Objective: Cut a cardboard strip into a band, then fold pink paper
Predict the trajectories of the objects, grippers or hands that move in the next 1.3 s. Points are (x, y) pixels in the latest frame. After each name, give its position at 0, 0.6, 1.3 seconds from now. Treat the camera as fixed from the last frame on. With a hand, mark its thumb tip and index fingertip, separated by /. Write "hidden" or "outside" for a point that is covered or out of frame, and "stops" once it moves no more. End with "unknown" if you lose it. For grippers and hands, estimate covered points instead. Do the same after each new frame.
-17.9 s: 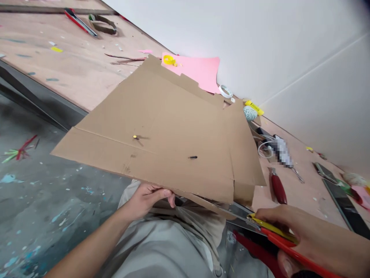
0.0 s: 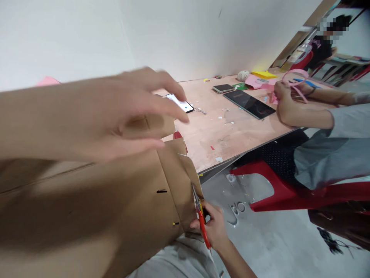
right hand: (188, 222)/(196, 215) (187, 214)/(196, 214) (189, 216)/(196, 215)

